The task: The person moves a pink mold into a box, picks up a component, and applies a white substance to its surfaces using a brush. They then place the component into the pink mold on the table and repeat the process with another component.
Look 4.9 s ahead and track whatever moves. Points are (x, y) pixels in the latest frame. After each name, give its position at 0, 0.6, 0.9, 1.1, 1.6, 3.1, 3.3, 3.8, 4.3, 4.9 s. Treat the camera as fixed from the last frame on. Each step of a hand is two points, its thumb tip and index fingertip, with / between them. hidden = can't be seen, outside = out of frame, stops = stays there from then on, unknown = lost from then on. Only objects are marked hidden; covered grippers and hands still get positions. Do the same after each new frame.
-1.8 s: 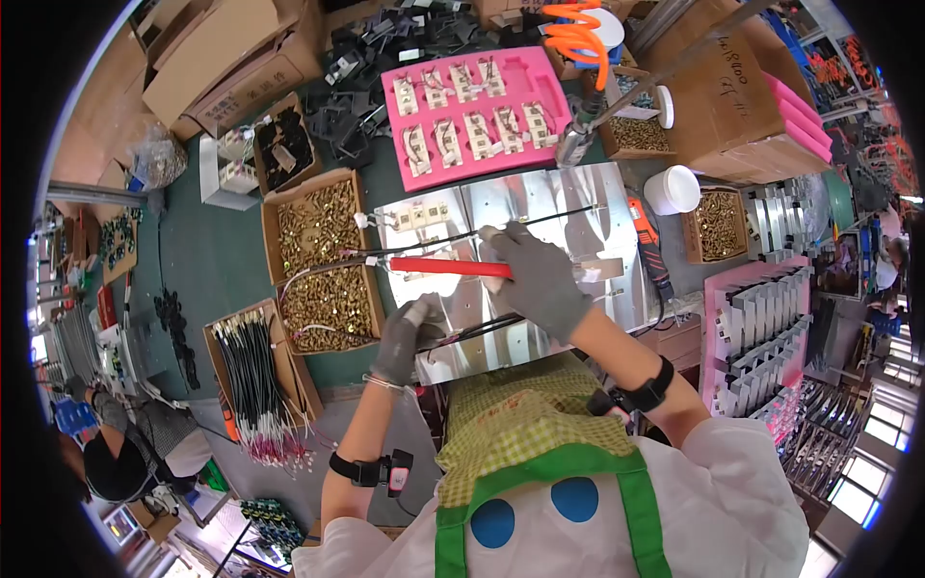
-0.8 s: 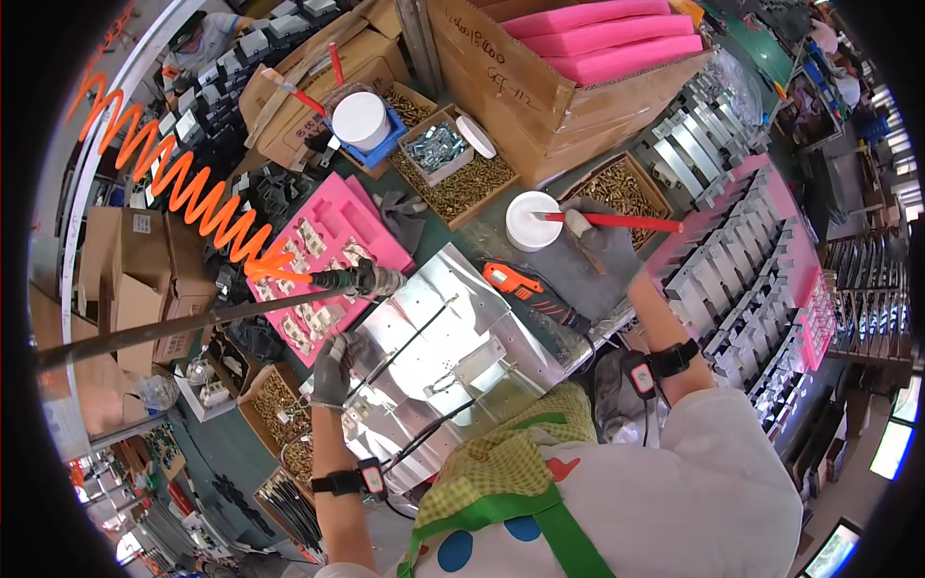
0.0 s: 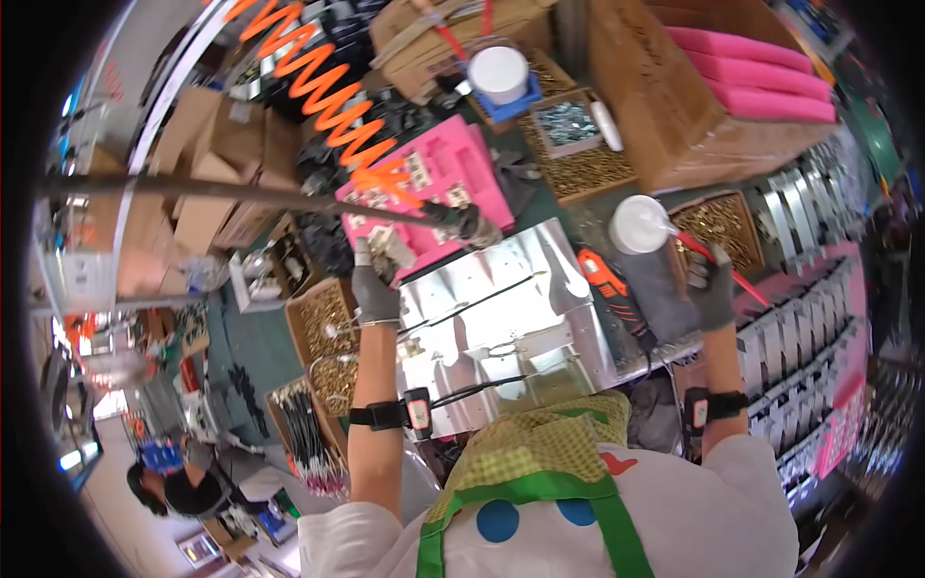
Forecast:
red-handled brush: (708, 256) (567, 314) (489, 378) (479, 421) (428, 484) (414, 472) (486, 438) (455, 479) (416, 506) (443, 519)
cream rectangular module with wires: (387, 250) (389, 348) (412, 382) (398, 406) (385, 420) (377, 441) (367, 430) (366, 439) (375, 449) (371, 451)
left hand: (355, 242)/(370, 268) (324, 350)/(354, 374) (330, 394)/(361, 368) (322, 414)/(358, 384) (329, 429)/(353, 399) (349, 459)/(341, 422) (369, 454)/(331, 418) (348, 458)/(326, 420) (382, 456)/(331, 433) (369, 464)/(341, 434)
right hand: (715, 245)/(702, 250) (614, 291)/(581, 305) (542, 356)/(497, 360) (518, 427)/(492, 399) (459, 524)/(445, 480) (437, 499)/(431, 458) (508, 457)/(495, 421) (481, 523)/(471, 471) (434, 542)/(414, 493) (457, 561)/(448, 514)

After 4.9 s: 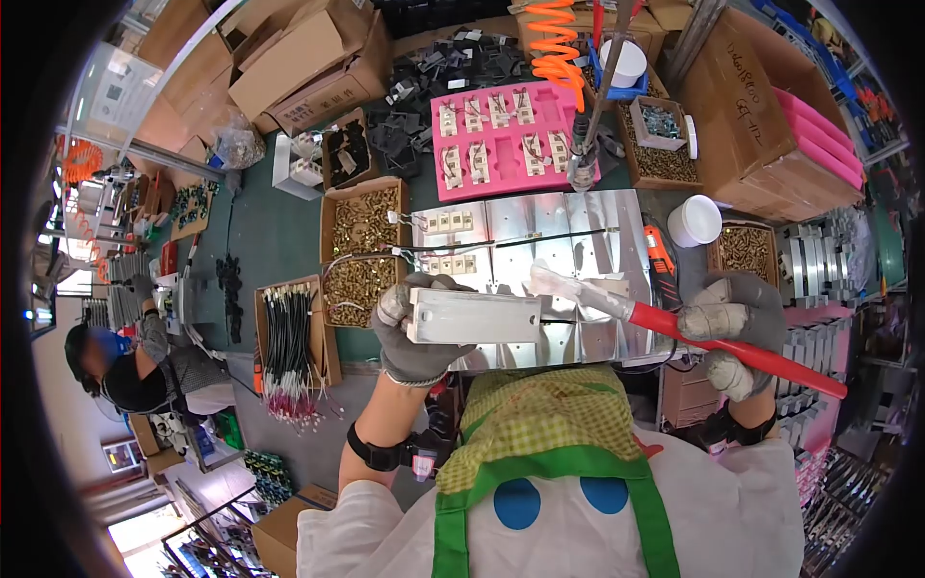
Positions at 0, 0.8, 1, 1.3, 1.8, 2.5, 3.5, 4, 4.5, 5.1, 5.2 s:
red-handled brush: (682, 328) (638, 361) (616, 361) (619, 316) (537, 254) (477, 299) (469, 304) (622, 281) (705, 278) (790, 251) (794, 252)
cream rectangular module with wires: (476, 318) (474, 325) (469, 330) (448, 329) (462, 361) (440, 304) (444, 308) (458, 305) stops
cream rectangular module with wires: (478, 162) (478, 162) (478, 162) (478, 162) (478, 162) (478, 162) (478, 162) (477, 160) (477, 152) (564, 301) (558, 297)
left hand: (468, 334)/(441, 289) (409, 329)/(441, 294) (375, 312)/(413, 294) (372, 305)/(387, 314) (370, 332)/(398, 335) (405, 318)/(406, 314) (390, 314)/(378, 289) (476, 161)/(468, 161) (472, 158)/(481, 161) (538, 311)/(548, 310) (537, 296)/(540, 302)
right hand: (697, 384)/(677, 331) (666, 399)/(629, 345) (661, 371)/(616, 330) (661, 303)/(616, 292) (519, 292)/(513, 319) (470, 318)/(480, 291) (469, 318)/(473, 293) (603, 292)/(619, 261) (685, 282)/(692, 265) (789, 233)/(774, 234) (791, 235)/(776, 238)

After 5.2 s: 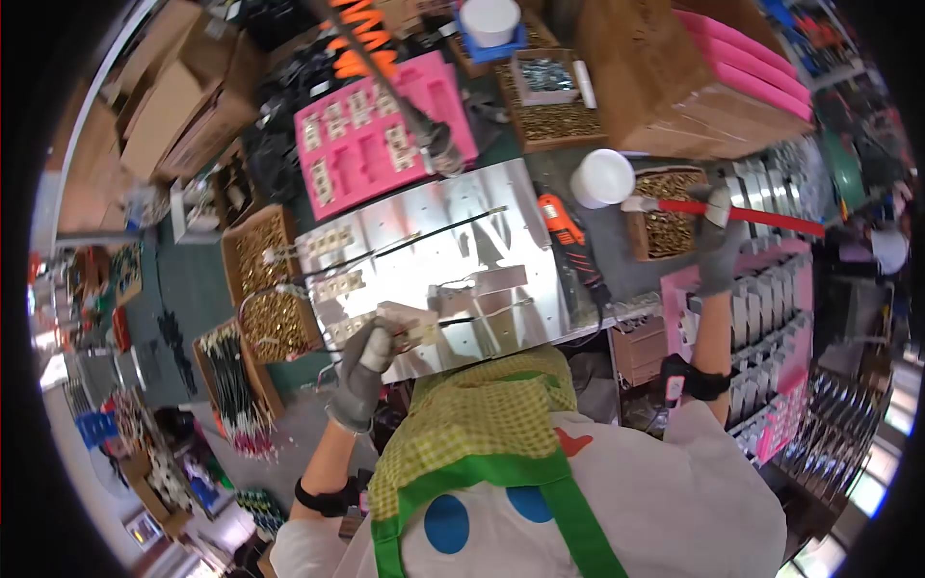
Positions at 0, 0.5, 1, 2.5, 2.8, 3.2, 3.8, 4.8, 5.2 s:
red-handled brush: (723, 211) (672, 201) (679, 208) (446, 422) (472, 393) (459, 404) (491, 349) (453, 413) (492, 391)
cream rectangular module with wires: (408, 327) (412, 302) (418, 298) (333, 361) (317, 369) (317, 371) (291, 378) (294, 383) (279, 391)
left hand: (379, 333)/(396, 331) (367, 298)/(360, 290) (417, 295)/(364, 256) (360, 367)/(262, 348) (359, 380)/(248, 358) (343, 366)/(245, 357) (213, 368)/(239, 358) (216, 379)/(232, 365) (206, 380)/(219, 370)
right hand: (715, 191)/(697, 195) (651, 189)/(645, 192) (681, 196)/(670, 198) (499, 451)/(451, 394) (493, 430)/(458, 362) (492, 431)/(455, 360) (519, 344)/(480, 318) (489, 422)/(450, 382) (520, 397)/(475, 359)

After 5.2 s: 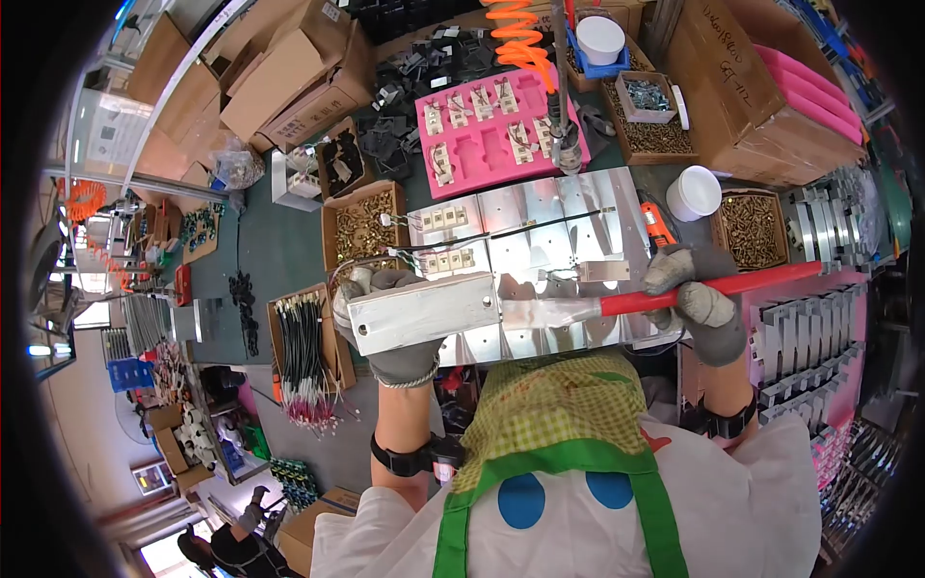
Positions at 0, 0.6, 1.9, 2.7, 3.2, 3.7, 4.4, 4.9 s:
red-handled brush: (661, 299) (650, 257) (485, 352) (475, 355) (472, 354) (656, 314) (808, 260) (757, 215)
cream rectangular module with wires: (423, 312) (404, 324) (467, 353) stops
cream rectangular module with wires: (441, 163) (441, 163) (441, 163) (441, 163) (441, 163) (440, 164) (432, 165) (461, 189)
black cable: hidden hidden (449, 320) (449, 320) (440, 324) (483, 318) stops
left hand: (333, 294)/(356, 284) (317, 293)/(337, 290) (428, 350)/(421, 348) (412, 341)/(409, 338) (366, 326)/(369, 323) (434, 157)/(417, 157) (438, 164)/(443, 167) (435, 169)/(457, 165)
right hand: (688, 296)/(643, 277) (652, 232)/(614, 233) (483, 365)/(484, 337) (482, 358)/(467, 334) (479, 357)/(468, 326) (640, 290)/(652, 268) (803, 235)/(792, 232) (745, 201)/(735, 209)

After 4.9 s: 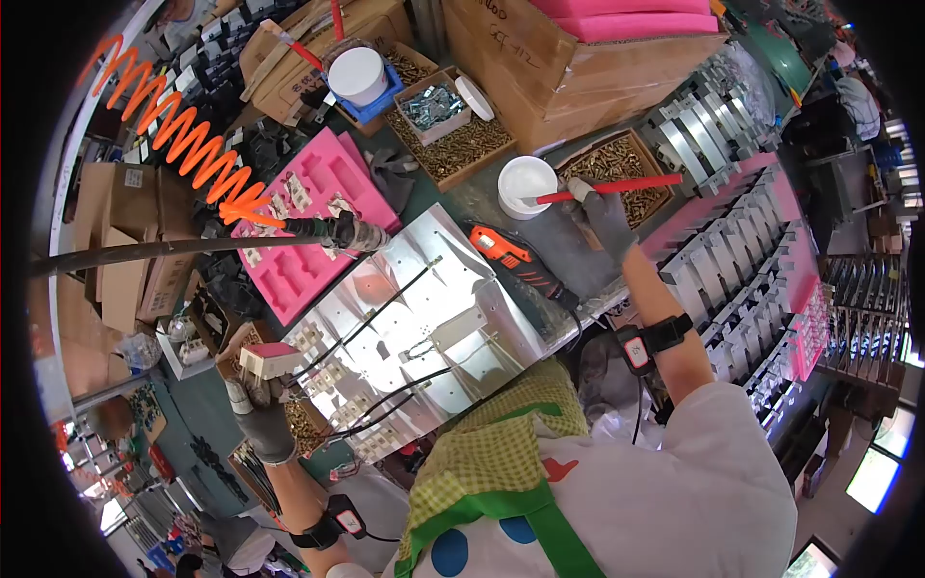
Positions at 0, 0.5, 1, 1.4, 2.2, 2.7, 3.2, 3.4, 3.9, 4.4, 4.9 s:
red-handled brush: (600, 189) (606, 202) (454, 435) (496, 428) (472, 459) (481, 413) (454, 456) (469, 427) (423, 372) (396, 379) (346, 290)
cream rectangular module with wires: (270, 360) (362, 346) (365, 403) (348, 425) (365, 447) (343, 429) (342, 419) (325, 430) (376, 430) (397, 416) (347, 305)
left hand: (232, 378)/(249, 352) (292, 363)/(322, 380) (284, 422)/(317, 410) (291, 456)/(298, 426) (275, 466)/(303, 459) (252, 443)/(274, 448) (252, 441)/(280, 442) (242, 447)/(266, 450) (267, 433)/(299, 449) (336, 444)/(328, 443) (308, 339)/(308, 336)
right hand: (576, 182)/(569, 196) (619, 188)/(590, 192) (485, 452)/(456, 400) (510, 440)/(479, 402) (505, 466)/(469, 427) (522, 407)/(486, 387) (486, 460)/(450, 425) (486, 428)/(454, 405) (401, 397)/(404, 403) (402, 430)/(399, 388) (358, 305)/(350, 284)

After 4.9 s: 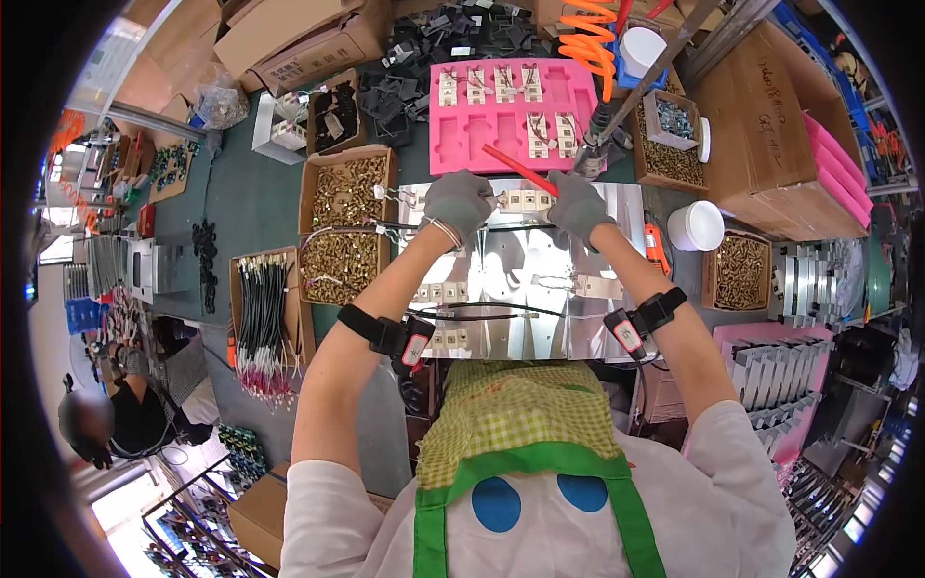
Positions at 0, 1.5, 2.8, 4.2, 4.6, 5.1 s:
red-handled brush: (549, 188) (708, 254) (764, 273) (776, 326) (781, 328) (810, 350)
cream rectangular module with wires: (538, 134) (530, 144) (664, 242) (639, 249) (634, 260) (645, 248)
left hand: (491, 198)/(485, 197) (534, 121)/(516, 113) (652, 179)/(642, 219) (625, 190)/(643, 210) (657, 242)/(628, 191) (660, 214)/(651, 202)
right hand: (552, 208)/(556, 187) (701, 256)/(707, 257) (774, 273)/(762, 260) (787, 346)/(766, 310) (786, 338)/(770, 311) (808, 352)/(793, 323)

